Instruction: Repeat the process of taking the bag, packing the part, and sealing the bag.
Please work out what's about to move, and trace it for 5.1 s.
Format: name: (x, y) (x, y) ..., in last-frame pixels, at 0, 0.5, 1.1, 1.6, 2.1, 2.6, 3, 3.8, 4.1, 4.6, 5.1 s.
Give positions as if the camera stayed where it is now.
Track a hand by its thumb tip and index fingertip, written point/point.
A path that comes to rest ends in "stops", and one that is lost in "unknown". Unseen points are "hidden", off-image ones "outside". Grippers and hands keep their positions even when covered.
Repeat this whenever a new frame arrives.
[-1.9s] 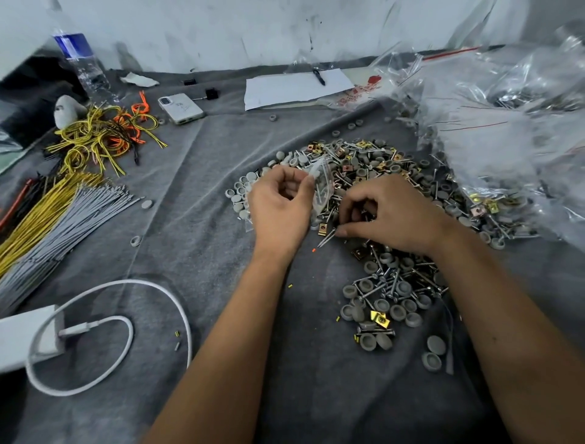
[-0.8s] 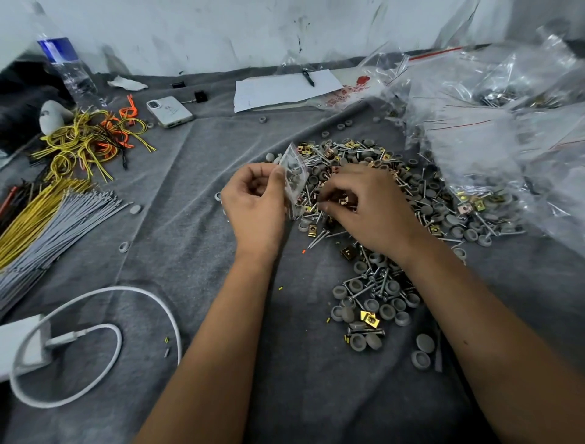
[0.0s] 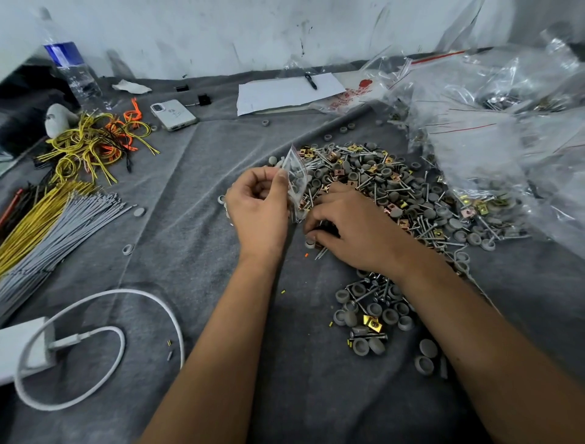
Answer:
small clear zip bag of hardware: (293, 181) (310, 189) (301, 186) (237, 168) (234, 194) (227, 183) (273, 190) (317, 195) (320, 195) (310, 193) (312, 191)
round gray plastic cap: (310, 243) (310, 243) (310, 243) (310, 240) (315, 219) hidden hidden hidden hidden hidden hidden
left hand: (278, 175)/(283, 179) (307, 187)/(307, 190) (290, 177)/(293, 182) (231, 168)/(228, 170) (201, 192)/(196, 199) (208, 179)/(203, 177) (270, 174)/(267, 180) (315, 192)/(318, 199) (314, 185)/(316, 191) (298, 186)/(303, 190) (299, 185)/(303, 191)
right hand: (307, 235)/(306, 233) (324, 188)/(322, 182) (322, 196)/(323, 187) (303, 245)/(310, 236) (314, 219)/(316, 215) (320, 202)/(313, 197) (328, 196)/(322, 186) (329, 205)/(327, 193) (328, 203)/(323, 190) (337, 187)/(316, 181) (332, 267)/(326, 260)

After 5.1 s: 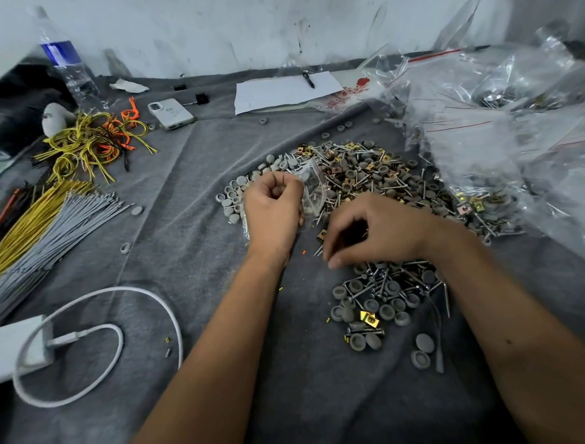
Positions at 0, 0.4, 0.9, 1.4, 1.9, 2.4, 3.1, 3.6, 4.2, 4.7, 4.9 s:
small clear zip bag of hardware: (309, 189) (313, 190) (323, 201) (323, 198) (311, 188) (311, 188) (325, 195) stops
round gray plastic cap: (339, 292) (327, 273) (327, 192) hidden hidden hidden hidden hidden hidden hidden hidden
left hand: (296, 183)/(300, 189) (303, 186)/(303, 190) (316, 193)/(320, 199) (316, 188)/(317, 195) (297, 180)/(302, 188) (298, 182)/(301, 189) (316, 188)/(316, 194) (314, 188)/(314, 194) (319, 190)/(320, 197) stops
right hand: (330, 264)/(324, 257) (327, 277)/(324, 269) (336, 198)/(331, 184) (334, 200)/(326, 198) (345, 193)/(347, 195) (344, 229)/(349, 223) (340, 194)/(336, 179) (352, 227)/(361, 220) (343, 193)/(350, 182) (348, 187)/(345, 172) (359, 186)/(361, 182)

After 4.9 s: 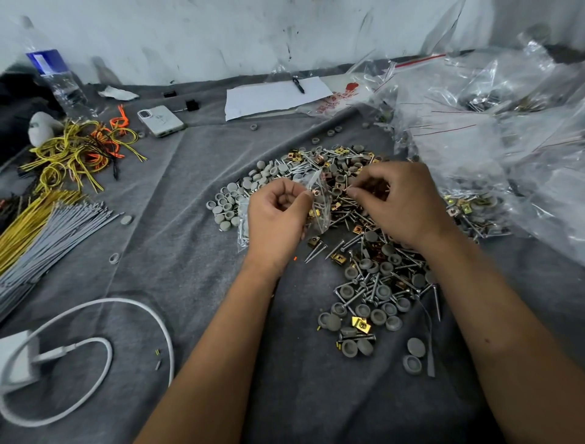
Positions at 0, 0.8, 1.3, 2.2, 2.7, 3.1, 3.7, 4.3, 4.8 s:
small clear zip bag of hardware: (317, 201) (317, 201) (316, 203) (310, 196) (312, 200) (284, 190) (274, 192) (274, 192) (303, 196)
left hand: (306, 195)/(308, 201) (309, 194)/(311, 200) (309, 193)/(309, 200) (299, 189)/(300, 197) (302, 189)/(303, 196) (268, 182)/(272, 186) (260, 179)/(262, 185) (259, 180)/(259, 187) (296, 189)/(298, 193)
right hand: (349, 191)/(350, 187) (338, 216)/(348, 212) (329, 198)/(327, 189) (344, 185)/(340, 176) (339, 187)/(335, 176) (321, 231)/(316, 214) (298, 212)/(303, 197) (302, 206)/(306, 200) (327, 188)/(324, 182)

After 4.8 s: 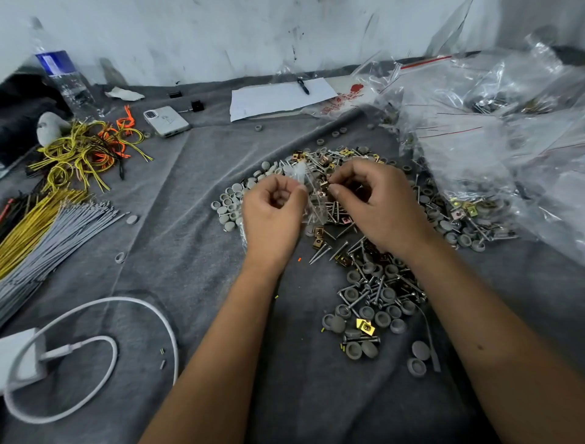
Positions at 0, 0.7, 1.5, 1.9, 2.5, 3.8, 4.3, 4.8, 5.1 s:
small clear zip bag of hardware: (308, 197) (300, 188) (340, 158) (328, 161) (323, 188) (336, 234) (335, 235) (337, 232) (341, 233)
left hand: (301, 190)/(303, 194) (286, 180)/(291, 183) (333, 196)/(321, 184) (332, 195)/(316, 204) (313, 176)/(303, 181) (321, 187)/(320, 190) (326, 196)/(324, 195) (316, 195)/(319, 194) (321, 195)/(324, 193)
right hand: (332, 189)/(329, 183) (311, 213)/(310, 204) (377, 111)/(374, 97) (359, 161)/(352, 167) (355, 170)/(352, 184) (339, 180)/(334, 188) (330, 187)/(327, 193) (341, 181)/(338, 188) (335, 188)/(336, 187)

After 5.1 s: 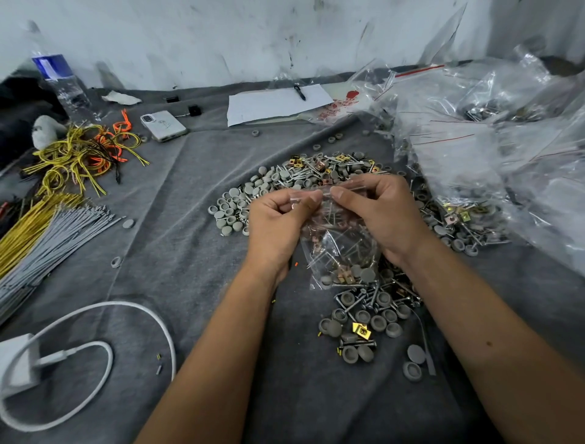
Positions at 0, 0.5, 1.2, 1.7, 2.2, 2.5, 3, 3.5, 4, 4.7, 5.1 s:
small clear zip bag of hardware: (337, 238) (339, 235) (342, 236) (341, 241) (340, 239) (333, 237) (328, 234) (328, 234) (326, 237) (326, 234) (319, 214)
left hand: (318, 200)/(320, 198) (315, 195)/(319, 200) (315, 202)/(318, 200) (322, 205)/(320, 205) (317, 201)/(315, 205) (308, 195)/(309, 198) (310, 196)/(310, 194) (318, 201)/(317, 198) (323, 201)/(316, 196) (307, 190)/(311, 192) (284, 185)/(292, 192)
right hand: (330, 194)/(332, 193) (336, 195)/(333, 193) (331, 198)/(333, 194) (327, 205)/(329, 201) (330, 202)/(330, 200) (336, 188)/(335, 191) (339, 181)/(337, 190) (339, 183)/(336, 188) (332, 189)/(329, 193) (337, 187)/(335, 192) (333, 194)/(326, 202)

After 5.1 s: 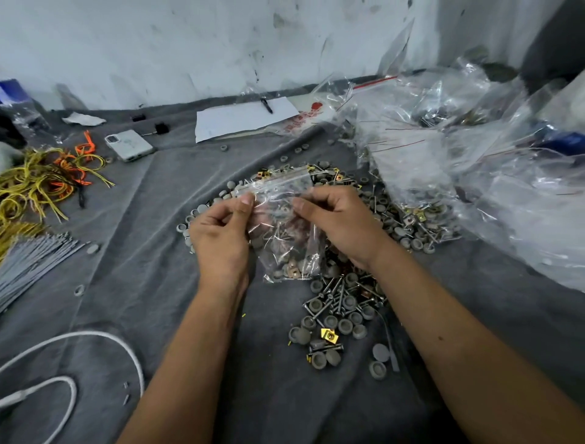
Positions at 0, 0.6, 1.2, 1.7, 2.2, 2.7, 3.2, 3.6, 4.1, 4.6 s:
small clear zip bag of hardware: (285, 225) (272, 231) (287, 235) (295, 221) (308, 175) (457, 194) (466, 208) (479, 198) hidden hidden
empty clear zip bag: hidden hidden hidden hidden hidden hidden hidden (527, 182) (539, 168) (462, 182)
left hand: (249, 199)/(257, 206) (234, 191)/(245, 201) (264, 198)/(270, 199) (295, 218)/(298, 221) (305, 190)/(314, 192) (446, 189)/(445, 175) (430, 196)/(437, 187) (456, 197)/(453, 185) (490, 140)/(495, 145) (410, 174)/(411, 172)
right hand: (296, 205)/(291, 213) (288, 214)/(286, 228) (308, 193)/(301, 197) (321, 181)/(315, 182) (337, 184)/(329, 192) (442, 182)/(446, 190) (470, 237)/(498, 227) (527, 173)/(537, 194) (567, 116)/(568, 134) (540, 121)/(482, 158)

